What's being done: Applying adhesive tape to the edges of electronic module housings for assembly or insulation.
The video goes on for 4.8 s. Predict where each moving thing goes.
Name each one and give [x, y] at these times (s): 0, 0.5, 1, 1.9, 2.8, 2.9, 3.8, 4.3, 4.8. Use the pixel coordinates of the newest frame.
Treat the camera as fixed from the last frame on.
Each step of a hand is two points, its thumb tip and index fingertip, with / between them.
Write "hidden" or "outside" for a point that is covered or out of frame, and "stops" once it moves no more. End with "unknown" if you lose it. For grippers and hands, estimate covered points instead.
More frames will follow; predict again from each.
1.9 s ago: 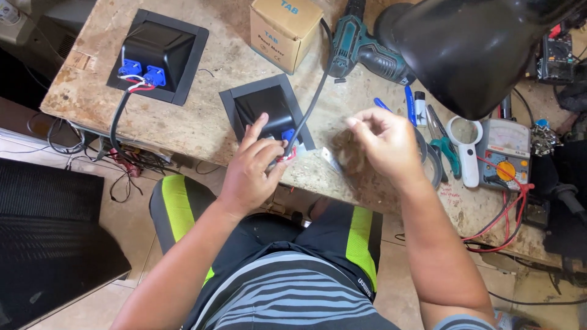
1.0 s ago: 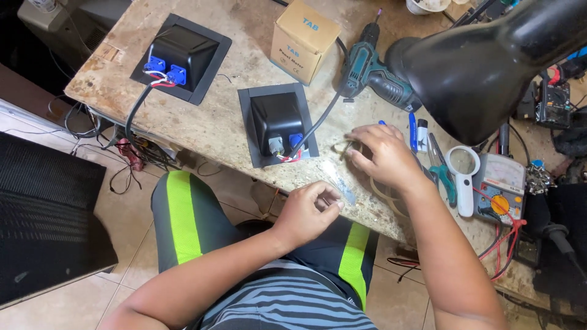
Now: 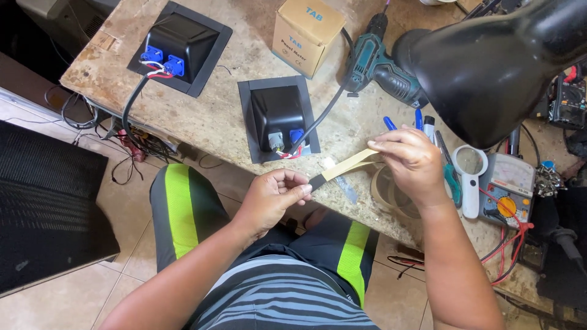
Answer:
roll of black adhesive tape with yellow backing: [385, 188] [386, 195] [394, 189] [402, 190] [399, 193] stops
left hand: [307, 186]/[306, 179] [293, 182]/[289, 176] [288, 182]/[285, 178] [273, 175]/[269, 162] [264, 164]/[262, 153] [265, 165]/[261, 153] [265, 168]/[261, 156] [265, 170]/[260, 156] [267, 170]/[262, 149]
right hand: [372, 149]/[369, 150] [359, 154]/[355, 152] [399, 151]/[389, 127] [297, 167]/[298, 162] [294, 160]/[297, 157] stops

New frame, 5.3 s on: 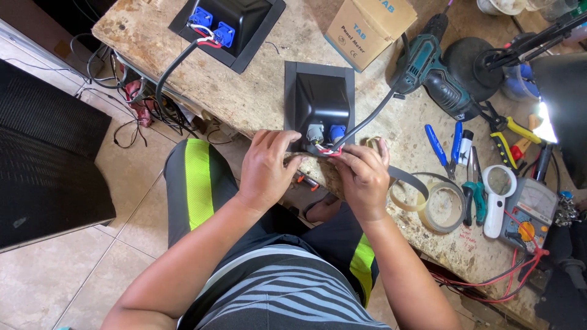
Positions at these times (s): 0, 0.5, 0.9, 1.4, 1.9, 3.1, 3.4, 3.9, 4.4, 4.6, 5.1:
left hand: [298, 160]/[298, 139] [303, 159]/[304, 146] [302, 155]/[302, 142] [303, 158]/[299, 144] [302, 157]/[298, 145] [302, 155]/[299, 145] [301, 156]/[298, 145] [303, 156]/[299, 145] [302, 156]/[299, 144] [302, 157]/[300, 144] [308, 161]/[306, 154]
right hand: [330, 159]/[336, 157] [335, 160]/[332, 159] [333, 154]/[332, 152] [332, 153]/[331, 151] [331, 154]/[331, 153] [330, 151]/[326, 147] stops

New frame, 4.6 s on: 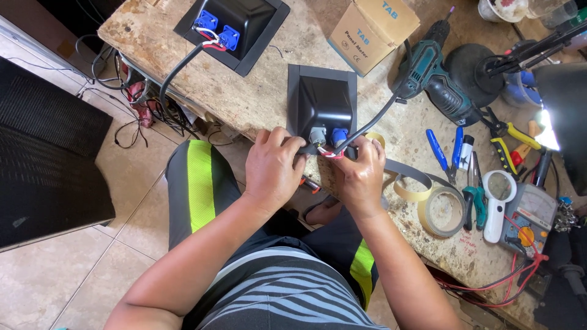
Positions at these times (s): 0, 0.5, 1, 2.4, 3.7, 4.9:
roll of black adhesive tape with yellow backing: [441, 211] [441, 211] [442, 210] [436, 213] [453, 212] [446, 206]
metal cutter blade: hidden hidden hidden [386, 188] [386, 188] [347, 152]
left hand: [304, 159]/[301, 146] [310, 164]/[307, 156] [339, 188]/[320, 154] [343, 190]/[328, 152] [357, 201]/[344, 149] [333, 190]/[337, 153]
right hand: [331, 152]/[326, 148] [328, 154]/[326, 150] [345, 154]/[343, 150] [362, 156]/[364, 144] [393, 177]/[394, 174] [345, 166]/[347, 158]

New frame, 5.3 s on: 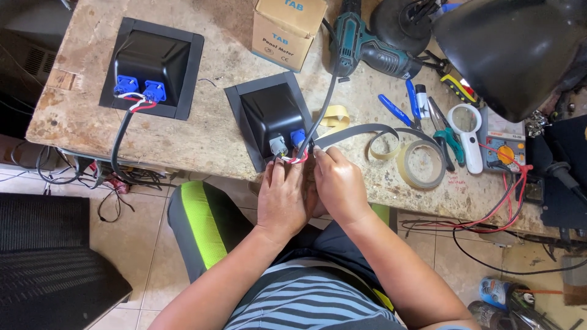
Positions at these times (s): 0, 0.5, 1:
metal cutter blade: [313, 148] [326, 159] [348, 186]
right hand: [318, 161]/[315, 154] [331, 172]/[329, 160] [317, 153]/[321, 144]

